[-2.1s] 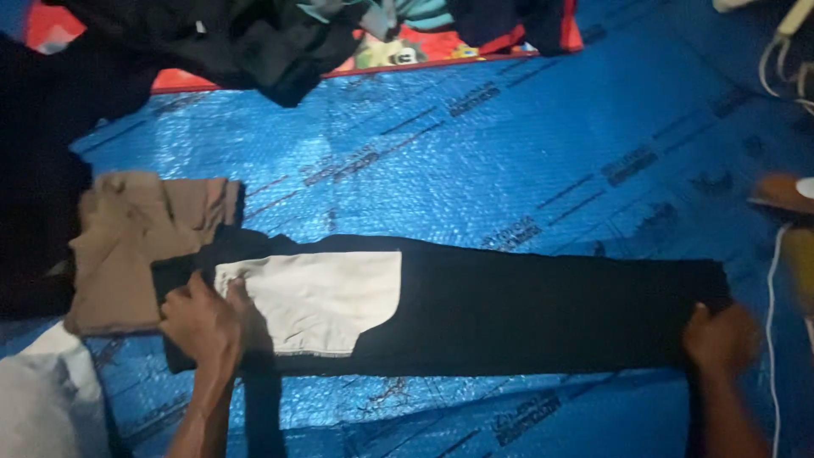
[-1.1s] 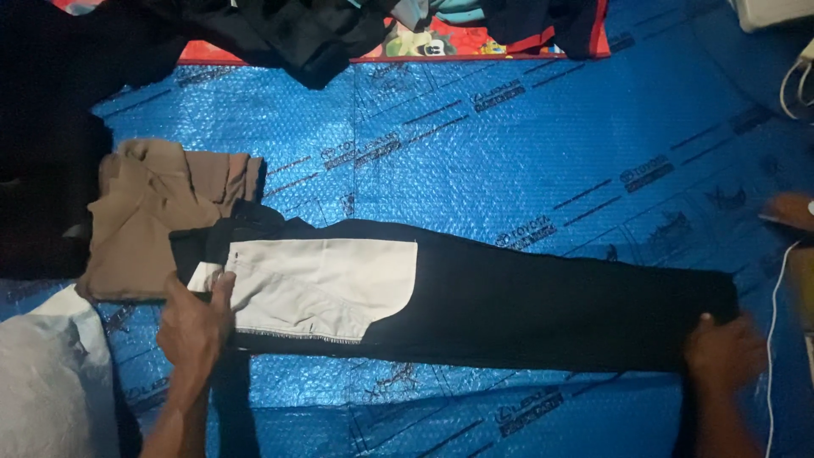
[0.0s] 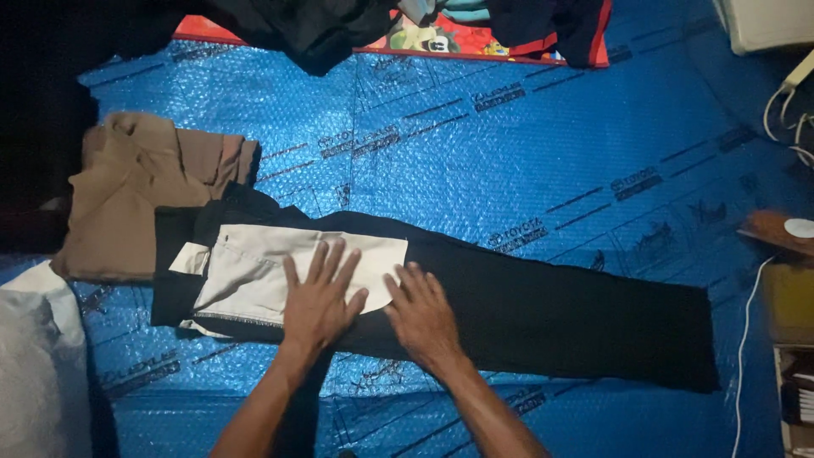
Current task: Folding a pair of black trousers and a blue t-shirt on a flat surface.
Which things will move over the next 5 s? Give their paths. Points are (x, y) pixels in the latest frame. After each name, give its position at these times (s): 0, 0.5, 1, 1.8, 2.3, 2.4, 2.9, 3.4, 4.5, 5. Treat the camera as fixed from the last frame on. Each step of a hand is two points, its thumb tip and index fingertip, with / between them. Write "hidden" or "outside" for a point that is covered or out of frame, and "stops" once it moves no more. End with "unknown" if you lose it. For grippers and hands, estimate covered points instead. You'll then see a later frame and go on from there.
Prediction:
black trousers with white pocket lining: (413, 300) (418, 302) (412, 297) (408, 297) (404, 298) (403, 298) (405, 293) (401, 295) (422, 290) (425, 289)
left hand: (366, 291)/(355, 250) (324, 274)/(292, 236) (317, 271)/(285, 232) (313, 272)/(283, 233) (311, 271)/(281, 234) (309, 272)/(280, 236) (401, 358)/(392, 310) (274, 302)/(255, 265) (305, 339)/(324, 322) (283, 346)/(293, 322)
right hand: (395, 308)/(397, 275) (564, 292)/(587, 270) (501, 287)/(510, 275) (519, 269)/(521, 270) (489, 271)/(498, 277) (491, 268)/(499, 273) (416, 328)/(412, 336) (432, 307)/(432, 278) (595, 363)/(599, 346) (601, 365)/(604, 344)

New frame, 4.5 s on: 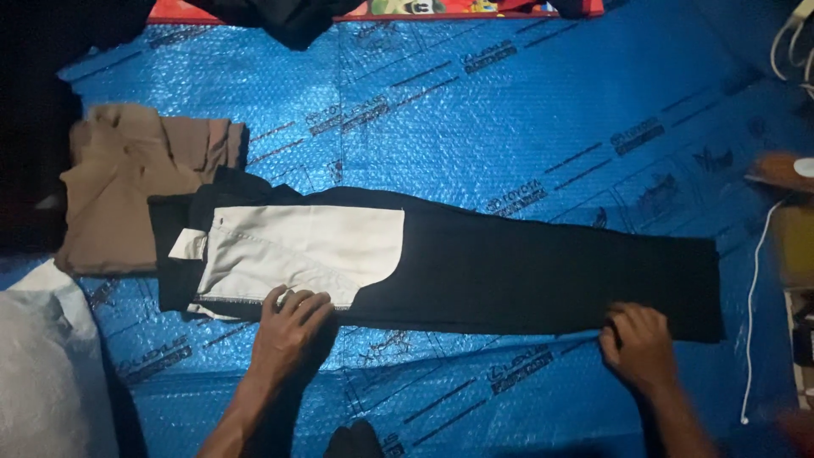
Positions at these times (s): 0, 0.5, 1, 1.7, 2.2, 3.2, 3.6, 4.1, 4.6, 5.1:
black trousers with white pocket lining: (424, 268) (426, 267) (433, 268) (433, 270) (438, 269) (435, 271) (426, 269) (429, 267) (406, 268) (342, 267)
left hand: (309, 323)/(327, 305) (287, 330)/(295, 306) (314, 340)/(322, 320) (303, 346)/(302, 334) (320, 339)/(324, 321) (317, 338)/(329, 315) (317, 300)/(296, 265) (315, 294)/(295, 260) (315, 294)/(293, 260) (341, 286)/(320, 266)
right hand: (604, 334)/(609, 317) (611, 336)/(614, 314) (572, 320)/(570, 302) (614, 317)/(616, 301) (603, 314)/(603, 300) (575, 334)/(574, 324) (688, 311)/(730, 304) (698, 312)/(725, 317) (644, 268)/(667, 269) (408, 319)/(412, 293)

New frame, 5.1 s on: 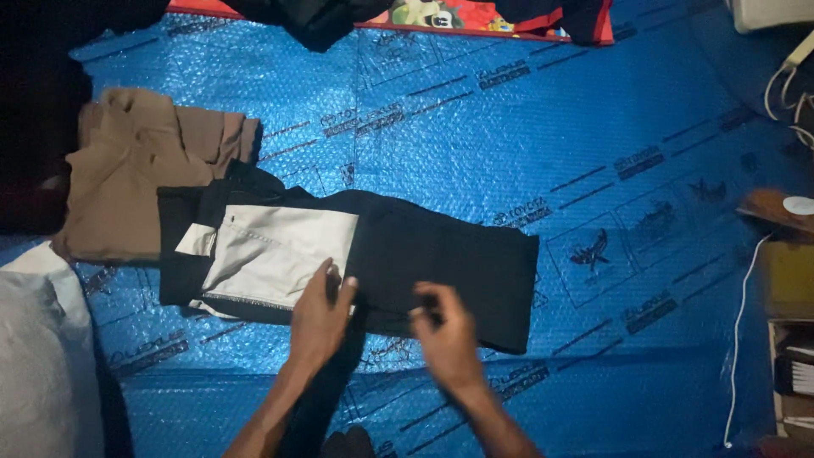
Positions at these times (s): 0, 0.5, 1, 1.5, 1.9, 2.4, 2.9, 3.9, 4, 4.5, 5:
black trousers with white pocket lining: (356, 261) (357, 260) (355, 260) (358, 261) (390, 265) (382, 269) (358, 272) (352, 269) (350, 267) (353, 271) (348, 265)
left hand: (350, 280)/(329, 260) (368, 278)/(351, 278) (355, 281)/(346, 276) (354, 284)/(347, 276) (380, 294)/(371, 285) (377, 293)/(373, 285) (270, 283)/(265, 278) (376, 284)/(371, 244) (406, 294)/(405, 252) (335, 263)/(316, 224) (434, 276)/(425, 235)
right hand: (417, 315)/(421, 289) (510, 293)/(537, 279) (509, 290)/(534, 284) (522, 285)/(531, 287) (564, 280)/(573, 280) (542, 298)/(557, 285) (520, 285)/(521, 278) (482, 290)/(502, 286) (483, 289)/(494, 290) (483, 289)/(500, 293) (482, 285)/(506, 282)

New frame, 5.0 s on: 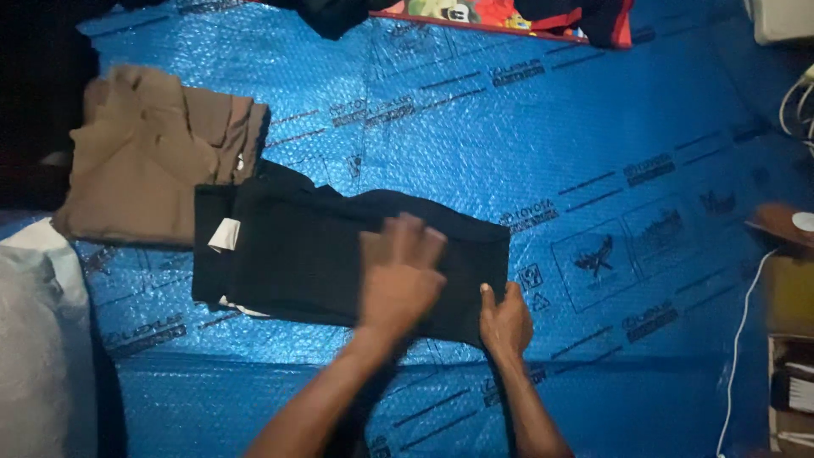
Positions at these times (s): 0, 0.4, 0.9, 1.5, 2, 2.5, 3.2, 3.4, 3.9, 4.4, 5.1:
black trousers with white pocket lining: (352, 260) (354, 262) (357, 265) (403, 267) (401, 269) (394, 274) (323, 265) (317, 265) (333, 271) (325, 273) (318, 267)
left hand: (440, 277)/(433, 234) (437, 292)/(429, 248) (213, 233)/(167, 207) (371, 274)/(350, 236) (442, 268)/(419, 217) (391, 280)/(367, 242) (232, 280)/(280, 264) (238, 280)/(262, 270) (269, 272)/(276, 269) (348, 275)/(324, 226) (334, 260)/(316, 215)
right hand: (485, 288)/(509, 287) (488, 291)/(509, 285) (485, 291)/(509, 283) (542, 291)/(555, 288) (536, 297)/(546, 293) (499, 280)/(510, 281) (265, 280)/(278, 247) (286, 301)/(272, 279) (393, 369)/(382, 373) (420, 333)/(422, 320) (346, 296)/(352, 257)

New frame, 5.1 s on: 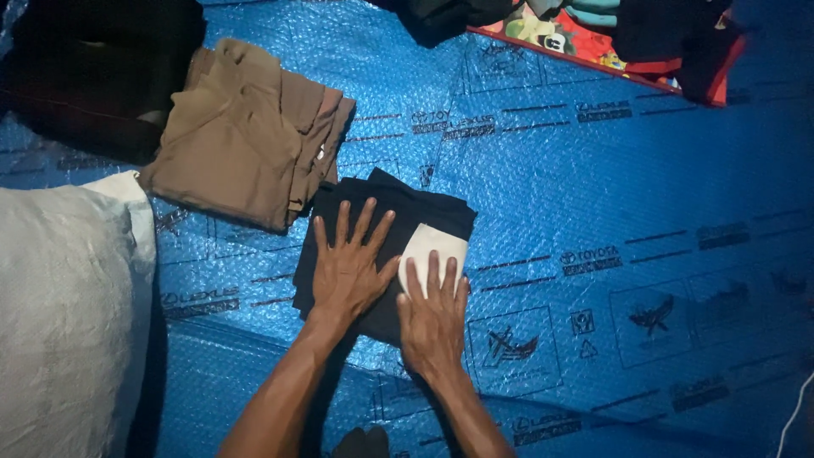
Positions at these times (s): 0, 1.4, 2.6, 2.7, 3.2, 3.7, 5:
left hand: (398, 258)/(390, 211) (421, 266)/(431, 233) (404, 249)/(390, 203) (386, 246)/(346, 201) (378, 245)/(338, 200) (362, 239)/(336, 199) (374, 267)/(334, 223)
right hand: (406, 295)/(419, 259) (390, 307)/(398, 265) (400, 246)/(425, 203) (401, 244)/(426, 203) (400, 242)/(424, 203) (381, 269)/(402, 225) (401, 288)/(414, 242)

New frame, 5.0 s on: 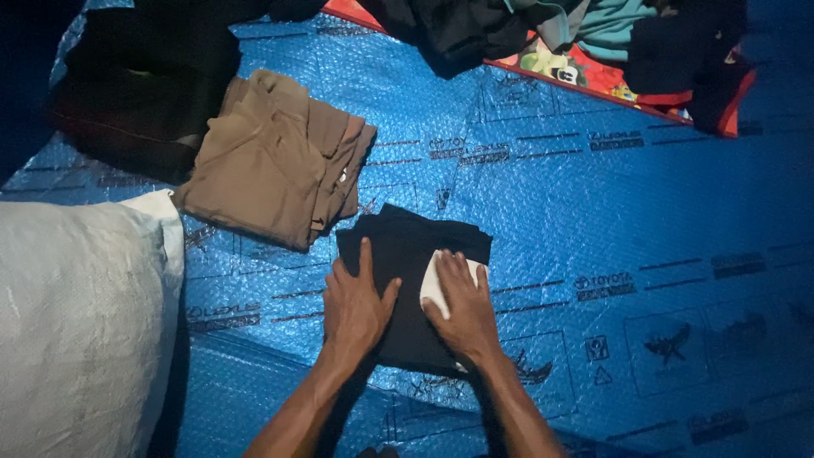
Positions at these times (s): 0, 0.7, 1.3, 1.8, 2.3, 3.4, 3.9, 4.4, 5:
left hand: (398, 282)/(362, 239) (470, 248)/(480, 220) (384, 250)/(351, 229) (375, 239)/(361, 239) (423, 281)/(413, 243) (427, 283)/(414, 237) (403, 287)/(385, 253) (408, 283)/(379, 246) (405, 282)/(376, 245)
right hand: (423, 303)/(436, 259) (447, 310)/(463, 274) (446, 309)/(463, 274) (446, 308)/(464, 274) (446, 308)/(464, 272) (448, 309)/(465, 273) (447, 309)/(466, 273) (449, 308)/(467, 273) (474, 310)/(516, 293)

